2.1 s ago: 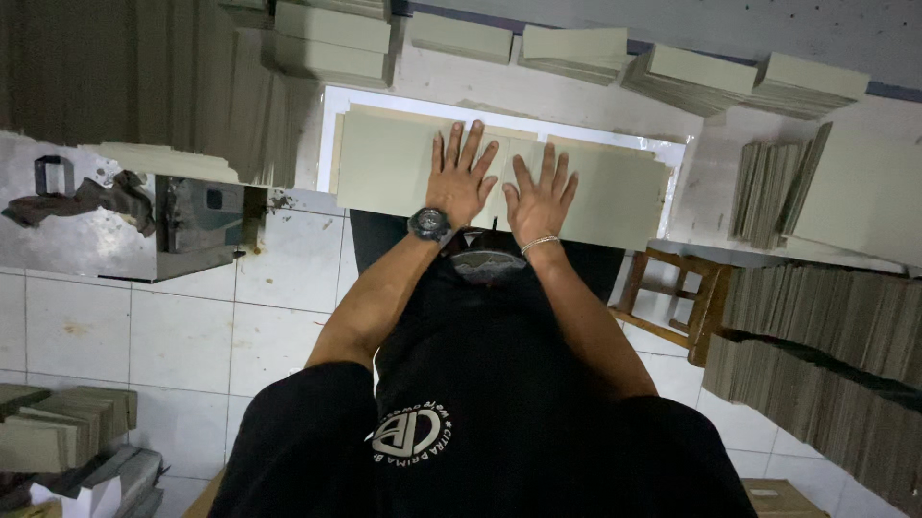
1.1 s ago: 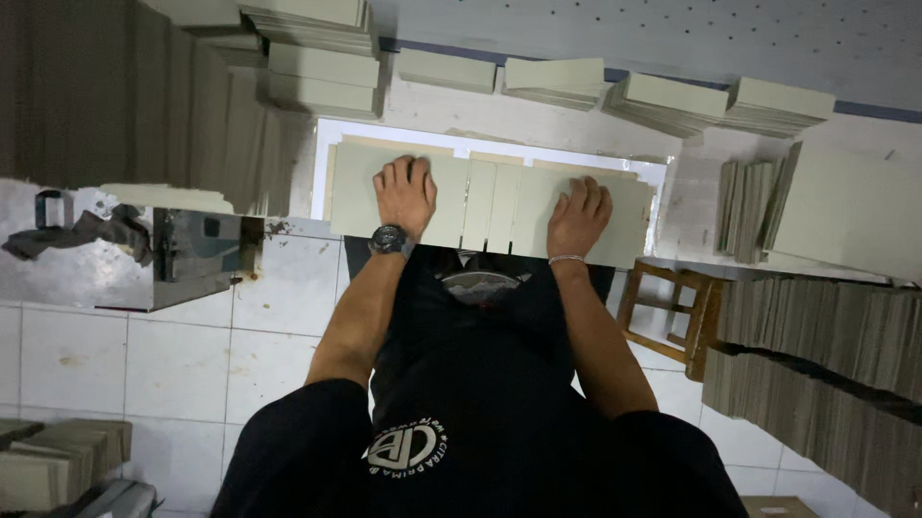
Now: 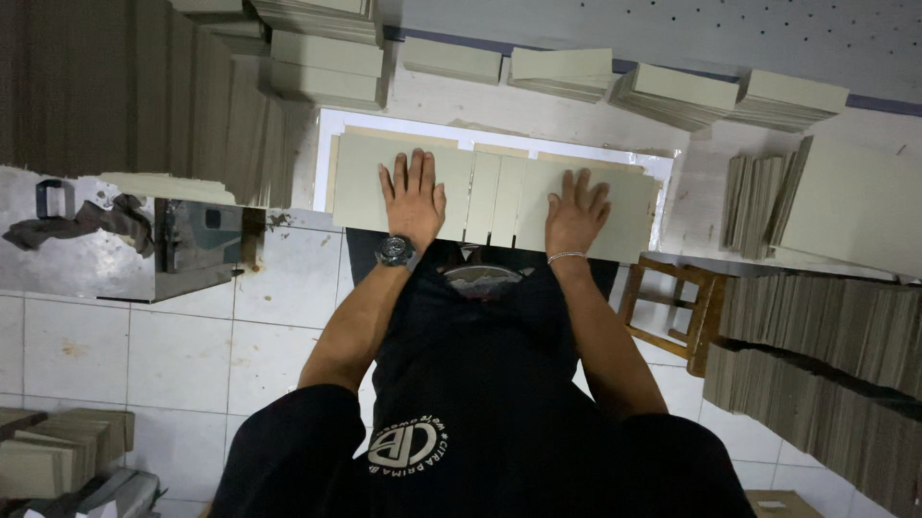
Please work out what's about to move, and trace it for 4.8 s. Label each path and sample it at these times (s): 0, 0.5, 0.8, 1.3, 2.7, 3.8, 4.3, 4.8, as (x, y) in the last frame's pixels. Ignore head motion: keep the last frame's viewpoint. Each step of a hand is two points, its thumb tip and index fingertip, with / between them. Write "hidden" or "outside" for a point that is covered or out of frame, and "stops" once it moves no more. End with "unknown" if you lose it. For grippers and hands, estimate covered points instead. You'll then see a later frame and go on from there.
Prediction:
left hand: (441, 182)/(431, 152) (446, 186)/(443, 154) (449, 187)/(449, 157) (451, 188)/(469, 164) (428, 192)/(403, 161) (433, 192)/(408, 164) (434, 193)/(408, 164) (460, 193)/(467, 161)
right hand: (553, 193)/(569, 170) (545, 197)/(529, 173) (545, 196)/(529, 177) (547, 190)/(547, 170) (512, 207)/(531, 176) (514, 207)/(505, 176) stops

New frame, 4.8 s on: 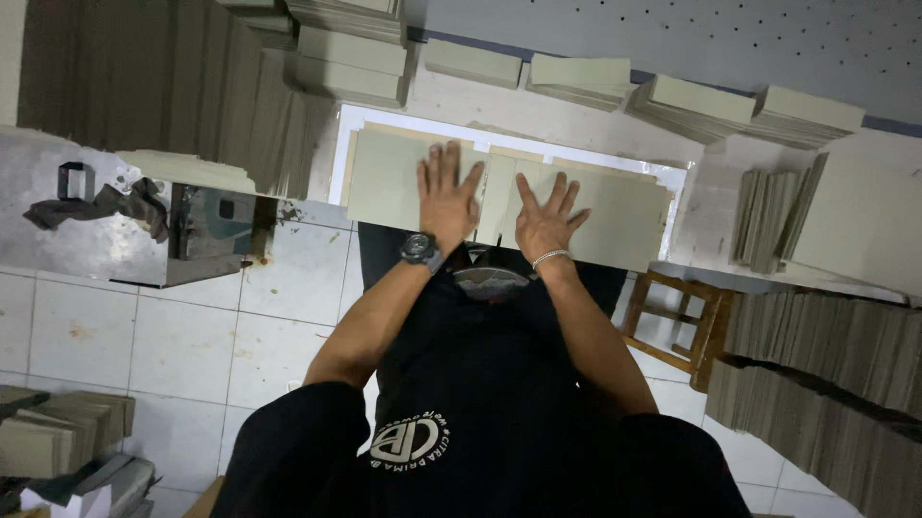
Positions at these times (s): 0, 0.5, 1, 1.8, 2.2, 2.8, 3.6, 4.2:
left hand: (475, 194)/(484, 163) (499, 207)/(498, 166) (486, 187)/(478, 158) (451, 184)/(430, 147) (450, 184)/(429, 147) (448, 180)/(410, 144) (409, 164)/(366, 137) (408, 163)/(366, 137)
right hand: (526, 212)/(520, 179) (526, 211)/(519, 180) (528, 204)/(531, 183) (527, 203)/(543, 178) (527, 203)/(543, 179) (527, 201)/(539, 179) (441, 206)/(442, 165) (442, 206)/(443, 165)

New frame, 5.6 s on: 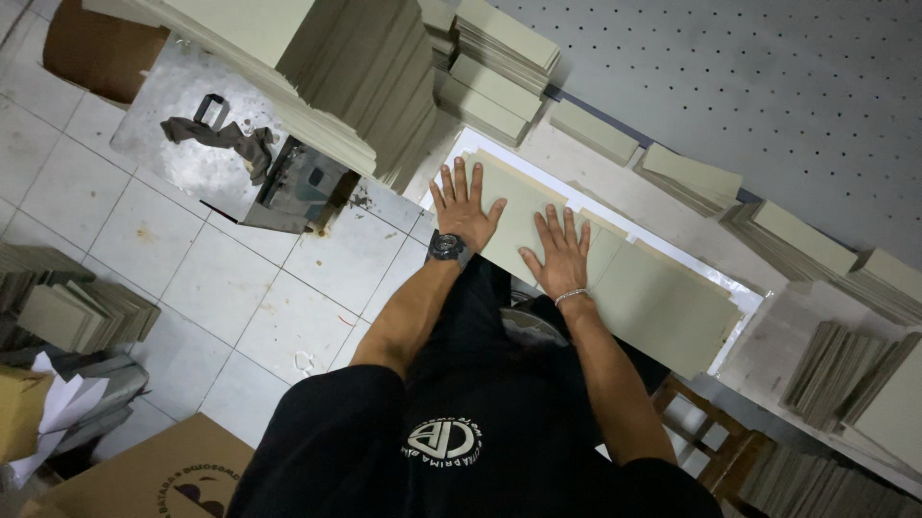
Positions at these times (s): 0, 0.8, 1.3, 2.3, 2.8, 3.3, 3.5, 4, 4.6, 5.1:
left hand: (506, 199)/(478, 167) (506, 200)/(478, 167) (507, 199)/(477, 167) (508, 198)/(477, 166) (551, 226)/(549, 189) (576, 259)/(587, 224) (577, 259)/(589, 223) (586, 245)/(594, 211) (557, 230)/(551, 187) (556, 228)/(551, 185)
right hand: (519, 248)/(535, 213) (519, 249)/(535, 214) (519, 248)/(535, 213) (519, 248)/(545, 207) (576, 240)/(599, 211) (589, 270)/(609, 246) (587, 270)/(609, 247) (615, 265)/(635, 239) (618, 280)/(647, 261) (608, 237)/(641, 212)

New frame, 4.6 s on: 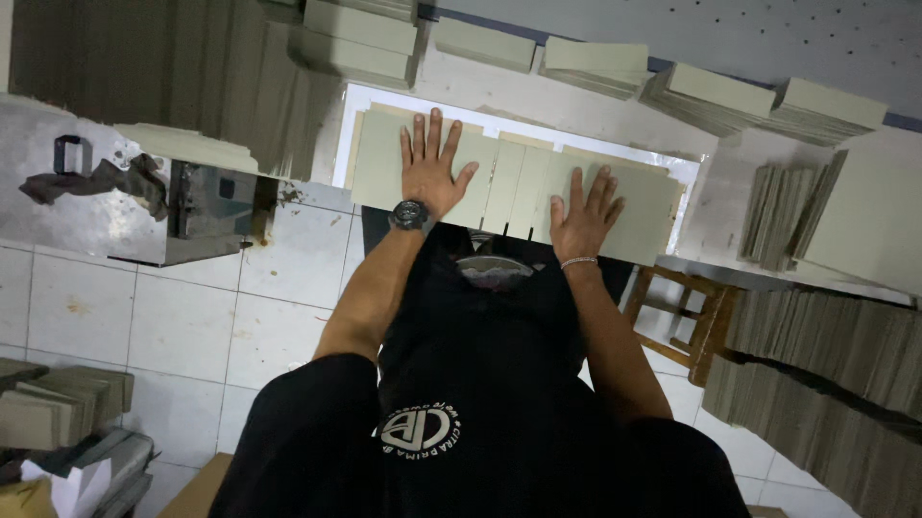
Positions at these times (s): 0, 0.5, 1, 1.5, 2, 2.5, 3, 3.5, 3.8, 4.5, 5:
red printed paper sheet with white back: hidden hidden hidden outside outside outside outside outside outside outside (644, 50)
left hand: (478, 166)/(458, 122) (477, 164)/(457, 120) (472, 158)/(454, 113) (469, 155)/(449, 110) (468, 151)/(449, 109) (468, 155)/(452, 115) (466, 152)/(447, 110) (464, 155)/(444, 109) (464, 157)/(442, 112) (534, 23)/outside (515, 61)/(521, 3)
right hand: (556, 196)/(578, 168) (531, 156)/(555, 119) (497, 24)/outside outside outside outside outside outside outside outside outside

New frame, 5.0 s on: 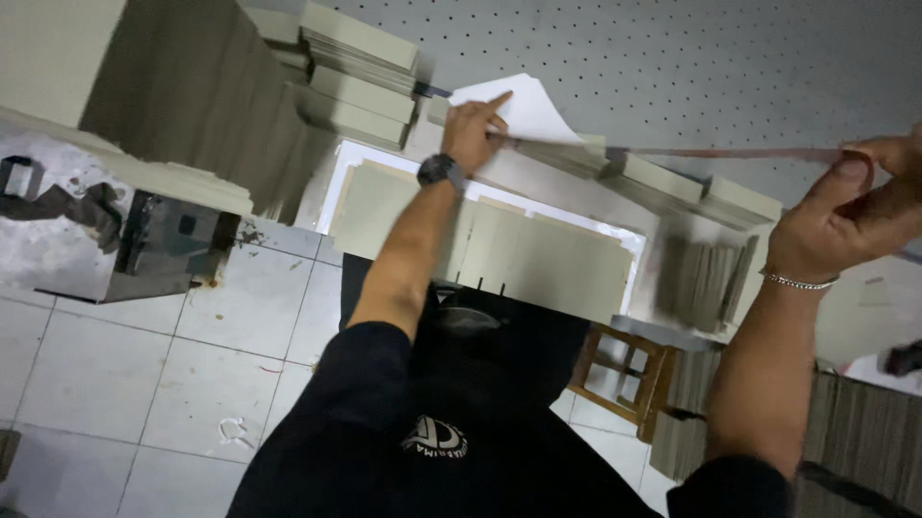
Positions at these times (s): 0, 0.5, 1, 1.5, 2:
red printed paper sheet with white back: (634, 150) (624, 198) (534, 256) (499, 259) (501, 246)
left hand: (502, 139)/(512, 94) (448, 134)/(458, 95) (370, 177)/(352, 163) (367, 187)/(343, 181) (367, 180)/(343, 176)
right hand: (860, 161)/(857, 150) (833, 244)/(901, 251) (706, 269)/(699, 258) (660, 299)/(647, 277) (655, 283)/(643, 265)

